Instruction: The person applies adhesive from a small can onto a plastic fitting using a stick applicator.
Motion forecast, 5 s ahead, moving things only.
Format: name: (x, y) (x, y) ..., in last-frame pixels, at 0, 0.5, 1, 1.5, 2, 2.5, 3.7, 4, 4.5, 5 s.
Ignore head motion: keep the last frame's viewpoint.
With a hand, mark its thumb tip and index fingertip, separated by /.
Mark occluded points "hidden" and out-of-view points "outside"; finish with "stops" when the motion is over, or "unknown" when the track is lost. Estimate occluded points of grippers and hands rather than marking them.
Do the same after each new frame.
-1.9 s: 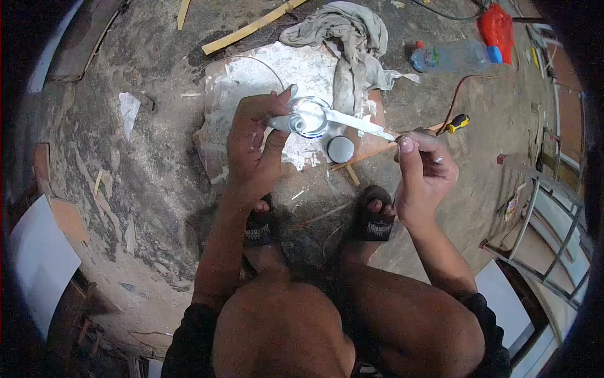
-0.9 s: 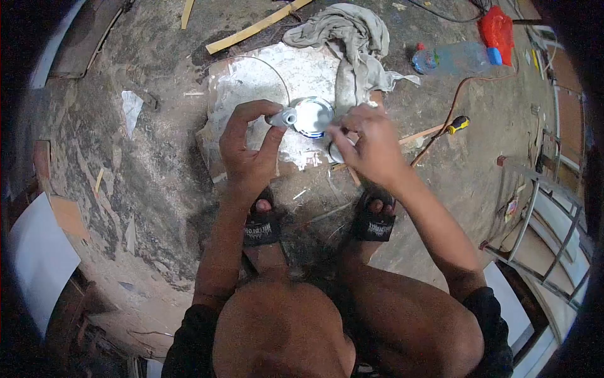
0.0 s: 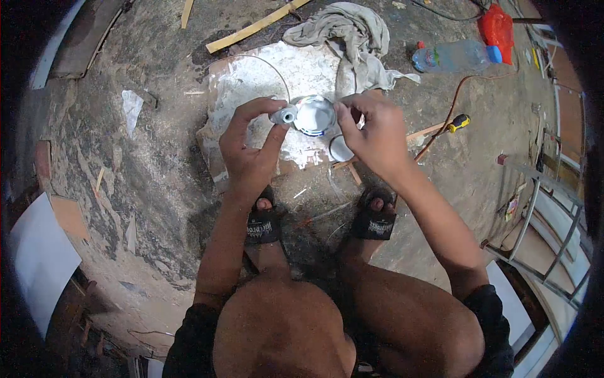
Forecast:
small translucent plastic bottle: (283, 115) (283, 113) (293, 116) (303, 119) (310, 121) stops
white-coated applicator stick: (325, 113) (327, 113) (365, 121) (377, 125) (375, 125) (378, 126) (374, 133) (374, 133) (374, 136) (368, 135)
left hand: (283, 123)/(275, 105) (284, 122)/(274, 106) (291, 126)/(282, 109) (301, 131)/(291, 112) (308, 132)/(298, 113) (315, 137)/(304, 117) stops
right hand: (345, 111)/(346, 111) (360, 111)/(360, 112) (410, 128)/(408, 129) (429, 132)/(426, 134) (428, 134)/(426, 137) (430, 136)/(428, 137) (428, 146)/(430, 143) (428, 148)/(431, 142) (426, 154)/(430, 147) (415, 155)/(421, 149)

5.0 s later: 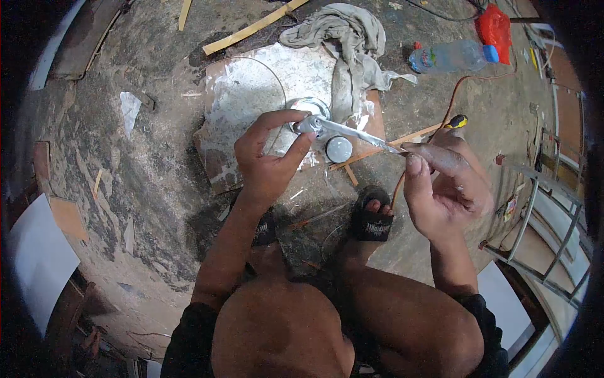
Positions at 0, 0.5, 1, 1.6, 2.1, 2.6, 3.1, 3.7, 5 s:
small translucent plastic bottle: (308, 125) (313, 130) (302, 130) (287, 123) (280, 119) (291, 117) (305, 122) (313, 125) (312, 124)
white-coated applicator stick: (361, 135) (353, 134) (349, 139) (318, 124) (325, 124) (361, 125) (380, 132) stops
left hand: (307, 135)/(297, 116) (312, 139)/(300, 119) (301, 139)/(284, 117) (288, 131)/(272, 114) (281, 128)/(265, 111) (292, 129)/(279, 110) (303, 132)/(295, 113) (311, 135)/(303, 116) (312, 134)/(303, 116)
right hand: (409, 155)/(415, 149) (400, 160)/(402, 151) (400, 163)/(401, 156) (327, 126)/(331, 127) (359, 124)/(357, 127) (403, 132)/(401, 134) (432, 143)/(431, 147) (430, 142)/(431, 146) (428, 145)/(429, 147)

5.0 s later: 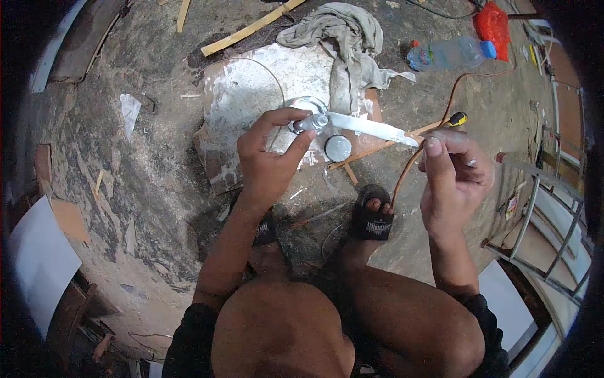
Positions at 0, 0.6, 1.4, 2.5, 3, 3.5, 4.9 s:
small translucent plastic bottle: (310, 123) (293, 118) (288, 119) (288, 113) (282, 111) (276, 109) (291, 115)
white-coated applicator stick: (375, 129) (351, 121) (344, 130) (344, 127) (342, 126) (348, 122) (357, 128)
left hand: (309, 133)/(300, 115) (296, 127)/(288, 106) (293, 126)/(281, 107) (292, 120)/(278, 99) unknown
right hand: (424, 141)/(426, 143) (395, 130)/(393, 129) (373, 128)/(379, 130) (372, 125)/(375, 133) (369, 125)/(372, 133) (382, 121)/(383, 128) (396, 132)/(402, 130)

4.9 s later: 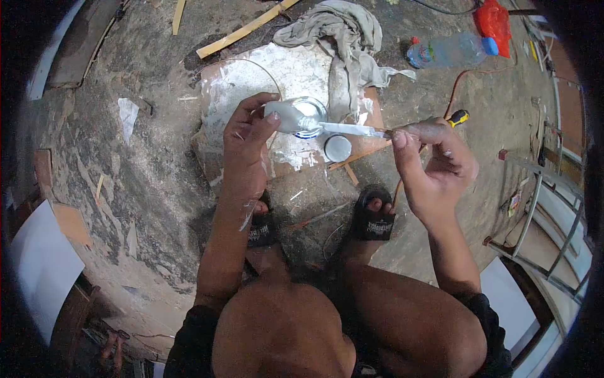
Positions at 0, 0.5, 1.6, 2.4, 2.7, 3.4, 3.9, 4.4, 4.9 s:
small translucent plastic bottle: (288, 117) (288, 117) (277, 113) (299, 100) (302, 108) (277, 116) (286, 133) (276, 136) (291, 145)
white-coated applicator stick: (355, 130) (348, 130) (357, 113) (353, 116) (354, 115) (364, 119) (376, 134) (352, 121) (334, 121)
left hand: (277, 117)/(273, 97) (278, 118)/(275, 96) (275, 117)/(263, 89) (275, 103)/(298, 99) (275, 116)/(299, 114) (286, 129)/(259, 85) (297, 144)/(278, 114) (287, 136)/(260, 121) (288, 139)/(274, 141)
right hand: (396, 135)/(401, 132) (386, 137)/(392, 131) (399, 121)/(402, 116) (389, 129)/(389, 121) (391, 130)/(393, 122) (407, 129)/(408, 121) (427, 148)/(434, 138) (409, 124)/(403, 121) (381, 130)/(369, 139)

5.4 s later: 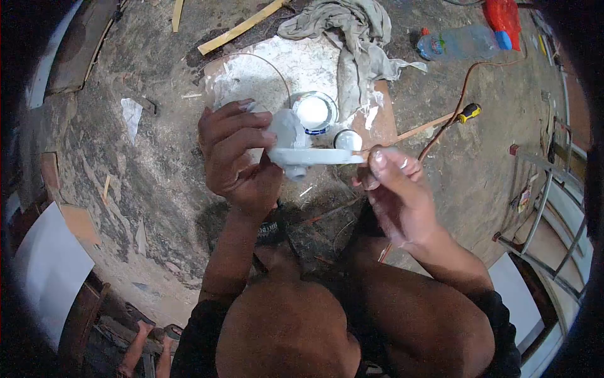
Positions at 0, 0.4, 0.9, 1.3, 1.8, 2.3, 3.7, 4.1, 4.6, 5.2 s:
small translucent plastic bottle: (288, 140) (286, 142) (281, 121) (268, 124) (287, 148) (297, 143) (303, 106) (303, 108) (301, 109) (300, 123)
white-coated applicator stick: (319, 156) (318, 124) (335, 134) (341, 108) (321, 116) (331, 106) (344, 99) (343, 100) (341, 101) (326, 126)
left hand: (296, 146)/(263, 138) (284, 135)/(269, 132) (281, 122)/(263, 115) (264, 133)/(255, 115) (283, 166)/(275, 144) (279, 142)/(285, 127) (292, 113)/(301, 94) (289, 116)/(298, 96) (288, 119)/(296, 100) (297, 130)/(306, 112)
right hand: (378, 157)/(364, 160) (361, 148)/(347, 152) (380, 150)/(371, 150) (376, 114)/(377, 111) (338, 121)/(341, 119) (352, 106)/(354, 108) (402, 110)/(403, 104) (400, 113)/(403, 107) (395, 113)/(396, 109) (346, 136)/(351, 131)

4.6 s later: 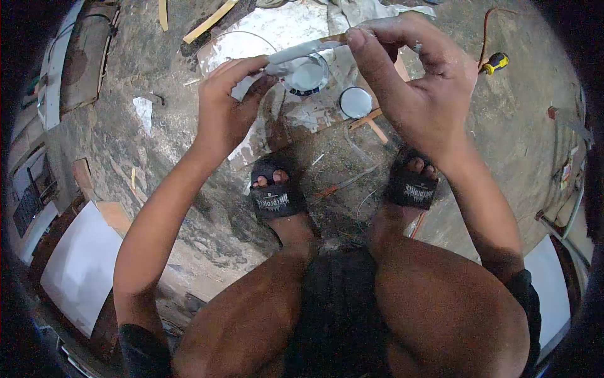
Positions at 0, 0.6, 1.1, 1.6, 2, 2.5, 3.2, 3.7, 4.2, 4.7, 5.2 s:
small translucent plastic bottle: (278, 70) (277, 84) (272, 75) (267, 65) (262, 56) (258, 71) (257, 112) (246, 107) (258, 107) stops
white-coated applicator stick: (306, 48) (321, 85) (314, 76) (316, 76) (314, 74) (327, 50) (318, 72) (323, 73) stops
short bare wooden strip: (377, 130) (377, 130) (377, 130) (377, 130) (377, 130) (377, 130) (377, 130) (377, 130) (370, 131) (371, 121) (378, 115)
left hand: (267, 82)/(268, 61) (277, 91)/(280, 71) (281, 85)/(292, 72) (271, 78)/(285, 65) (262, 54)/(266, 35) (249, 66)/(258, 54) (248, 117)/(252, 104) (234, 111)/(242, 102) (247, 113)/(251, 103) (249, 116)/(252, 105) (250, 119)/(255, 106)
right hand: (351, 39)/(357, 35) (335, 90)/(341, 84) (332, 87)/(332, 80) (335, 89)/(335, 81) (334, 85)/(337, 81) (365, 47)/(369, 46) (337, 75)/(347, 76) (387, 137)/(392, 123) (385, 138)/(384, 137) (380, 129)/(370, 122) (374, 126)/(359, 116)

